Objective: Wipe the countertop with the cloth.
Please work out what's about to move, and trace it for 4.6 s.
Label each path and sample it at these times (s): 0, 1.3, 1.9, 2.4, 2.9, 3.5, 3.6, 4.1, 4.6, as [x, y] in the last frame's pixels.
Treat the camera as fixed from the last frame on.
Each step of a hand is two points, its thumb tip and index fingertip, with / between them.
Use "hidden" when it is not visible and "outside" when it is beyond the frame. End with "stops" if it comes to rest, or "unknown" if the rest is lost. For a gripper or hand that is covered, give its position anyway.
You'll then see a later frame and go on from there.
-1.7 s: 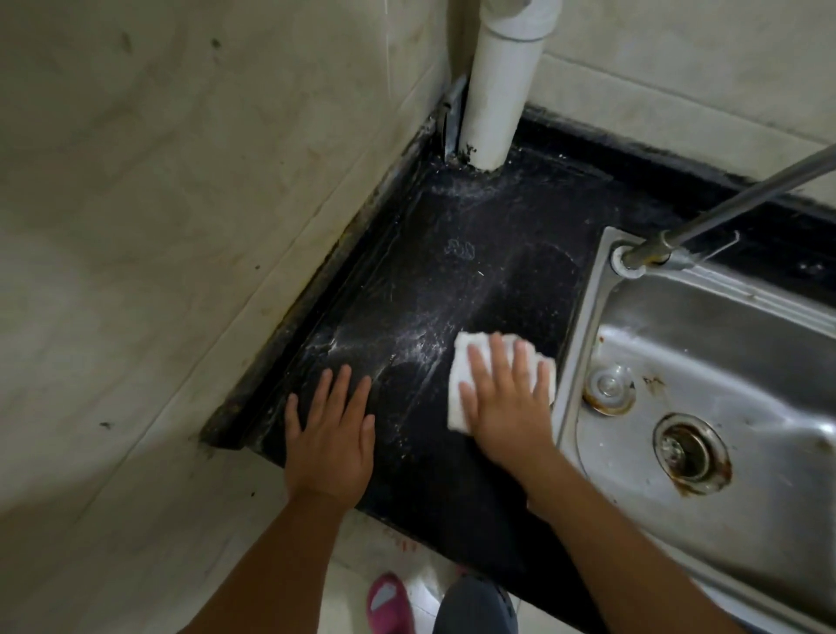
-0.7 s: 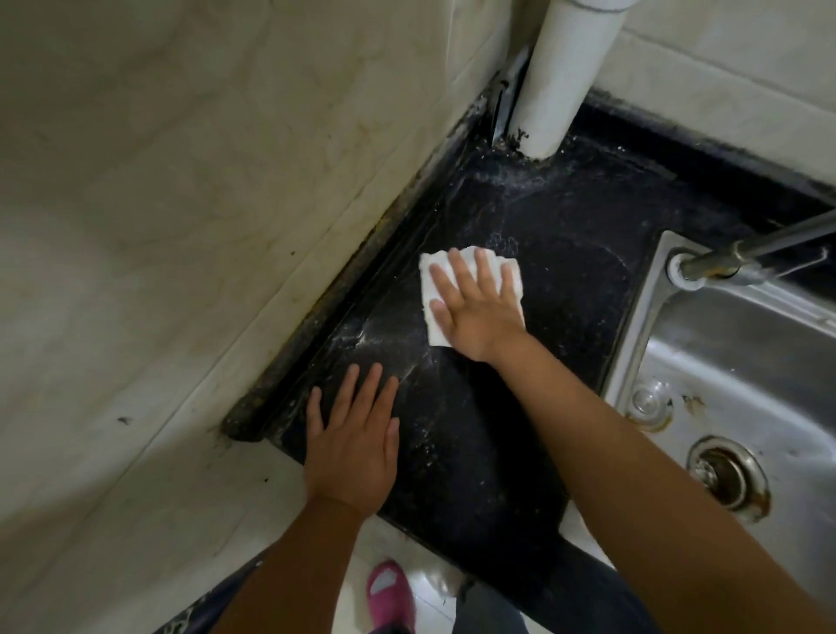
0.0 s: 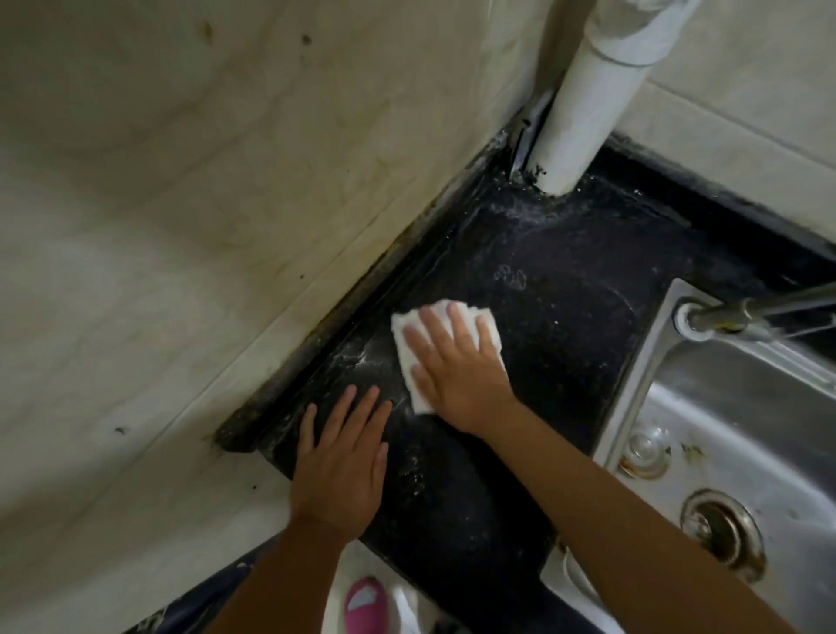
white cloth: [445, 353] [454, 451] [390, 402] [416, 363] [467, 433] [408, 393] [419, 348] [489, 479] [335, 466]
left hand: [381, 423]/[378, 401] [370, 424]/[351, 409] [367, 509]/[326, 475] [352, 562]/[297, 470] [314, 538]/[268, 460] [310, 497]/[269, 449] [311, 496]/[270, 447] [282, 512]/[264, 450] [237, 566]/[238, 480]
right hand: [414, 353]/[415, 334] [433, 464]/[415, 436] [357, 429]/[335, 385] [374, 391]/[369, 338] [431, 456]/[411, 419] [370, 413]/[364, 371] [383, 363]/[377, 320] [461, 492]/[428, 450] [298, 502]/[279, 453]

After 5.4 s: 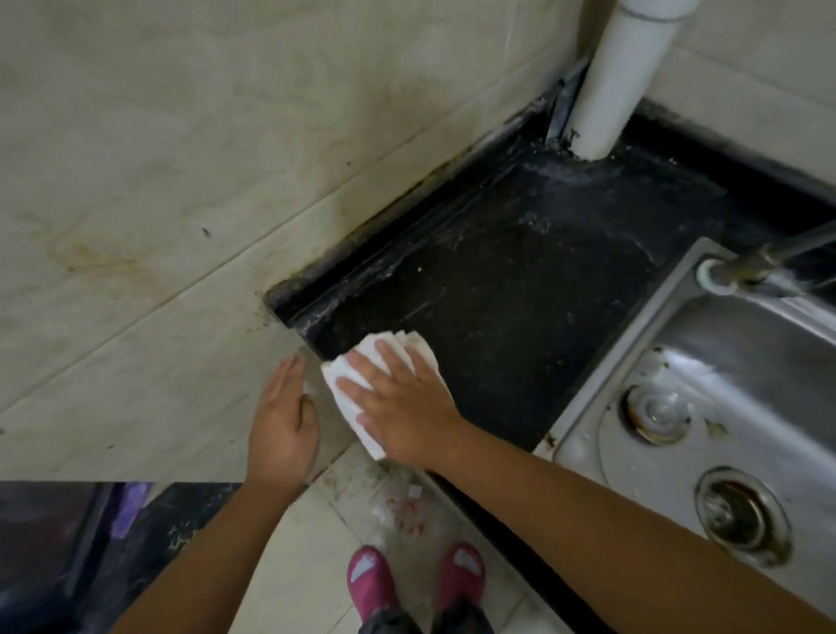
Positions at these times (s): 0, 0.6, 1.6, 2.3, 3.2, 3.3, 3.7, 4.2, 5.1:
white cloth: [383, 387] [517, 265] [555, 308] [632, 260] [610, 200] [565, 196] [574, 211] [535, 260] [595, 243]
left hand: [307, 390]/[302, 354] [379, 346]/[354, 308] [407, 349]/[386, 310] [448, 292]/[437, 259] [501, 239]/[483, 214] [496, 239]/[476, 218] [498, 235]/[476, 211] [497, 244]/[469, 221] [496, 243]/[472, 217]
right hand: [361, 407]/[338, 367] [482, 270]/[489, 236] [526, 314]/[531, 274] [599, 254]/[614, 225] [574, 198]/[582, 174] [540, 192]/[543, 166] [550, 208]/[546, 184] [524, 260]/[505, 261] [569, 233]/[577, 211]

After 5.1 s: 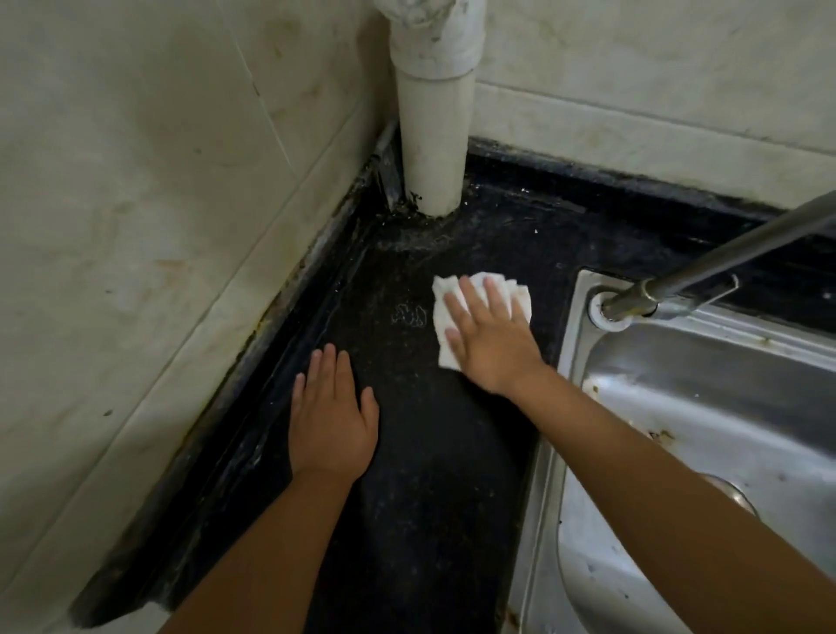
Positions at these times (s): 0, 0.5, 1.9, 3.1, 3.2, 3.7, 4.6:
white cloth: [479, 316] [559, 235] [426, 235] [397, 252] [399, 259] [449, 516] [405, 268]
left hand: [367, 383]/[335, 337] [359, 385]/[335, 334] [359, 384]/[335, 333] [341, 444]/[326, 436] [346, 453]/[327, 432] [346, 447]/[323, 395] [315, 501]/[303, 429]
right hand: [448, 319]/[449, 283] [538, 229]/[565, 208] [428, 242]/[412, 223] [373, 271]/[364, 250] [382, 274]/[370, 255] [431, 526]/[422, 501] [385, 249]/[400, 244]

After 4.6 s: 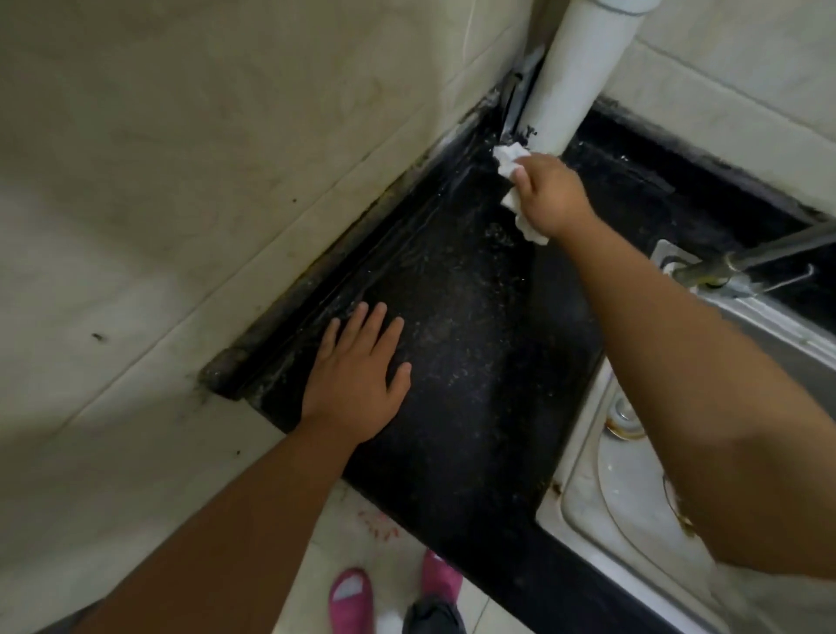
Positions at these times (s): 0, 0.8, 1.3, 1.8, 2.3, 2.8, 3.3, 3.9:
white cloth: [519, 187] [502, 432] [528, 535] [536, 233] [524, 187] [496, 438] outside outside
left hand: [412, 352]/[399, 299] [405, 352]/[396, 302] [406, 356]/[396, 308] [406, 350]/[395, 300] [413, 353]/[396, 316] [402, 356]/[391, 308] [481, 507]/[492, 443] outside
right hand: [515, 160]/[518, 166] [474, 447]/[463, 437] [524, 536]/[500, 503] [533, 227]/[531, 220] [515, 206]/[518, 176] [477, 469]/[467, 398] outside outside

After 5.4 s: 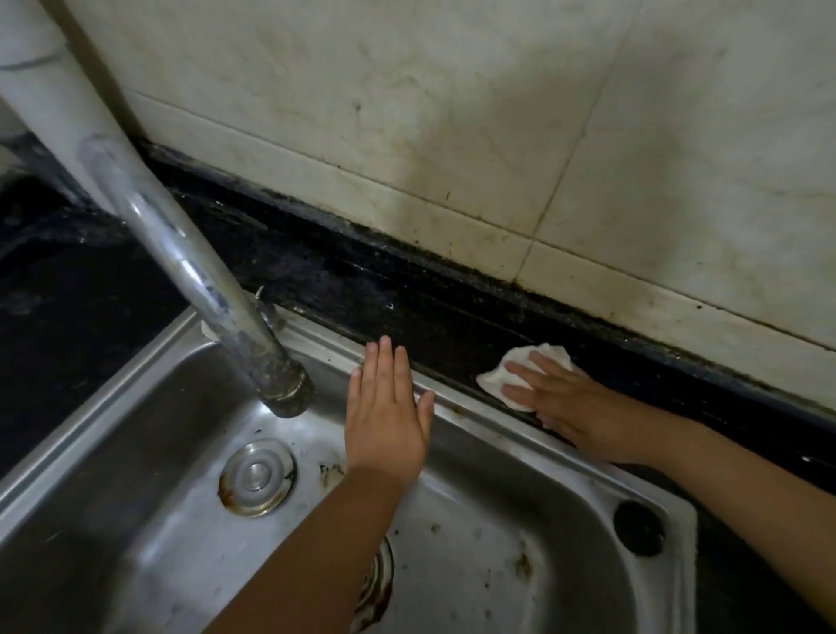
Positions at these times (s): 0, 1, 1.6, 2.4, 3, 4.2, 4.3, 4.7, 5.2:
white cloth: [528, 375] [542, 374] [745, 525] [601, 382] [368, 298] [413, 335] [387, 318] [324, 289] [422, 340]
left hand: [425, 379]/[400, 382] [443, 379]/[394, 335] [447, 378]/[397, 335] [407, 395]/[378, 340] [386, 371]/[360, 327] [367, 360]/[342, 325] [366, 368]/[345, 339] [368, 376]/[346, 327] [373, 377]/[345, 331]
right hand: [525, 412]/[501, 364] [533, 396]/[512, 349] [708, 541]/[736, 481] [611, 420]/[574, 354] [385, 325]/[351, 286] [432, 352]/[387, 334] [408, 334]/[357, 315] [349, 305]/[302, 289] [443, 357]/[394, 338]

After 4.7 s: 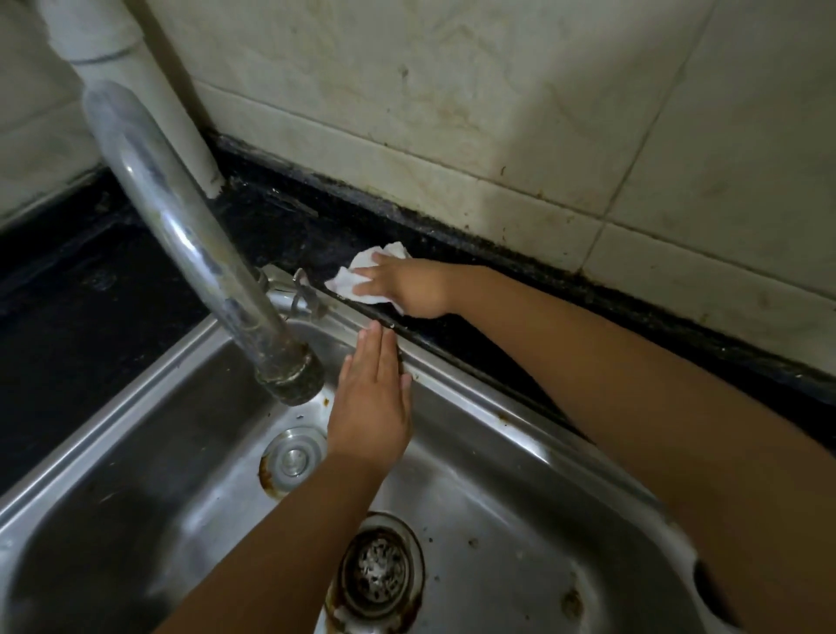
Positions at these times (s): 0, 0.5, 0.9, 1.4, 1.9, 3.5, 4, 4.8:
white cloth: [368, 276] [468, 335] [602, 394] outside outside [341, 249] [345, 248] [367, 252]
left hand: [406, 369]/[387, 317] [411, 371]/[386, 321] [430, 374]/[408, 326] [619, 528]/[618, 447] [347, 555]/[367, 467] [127, 312]/[161, 309] [127, 293]/[159, 321] [114, 296]/[165, 281]
right hand: [394, 294]/[346, 276] [491, 355]/[438, 331] [612, 428]/[568, 367] outside outside [313, 237]/[356, 241] [305, 212]/[358, 240] [322, 208]/[380, 250]

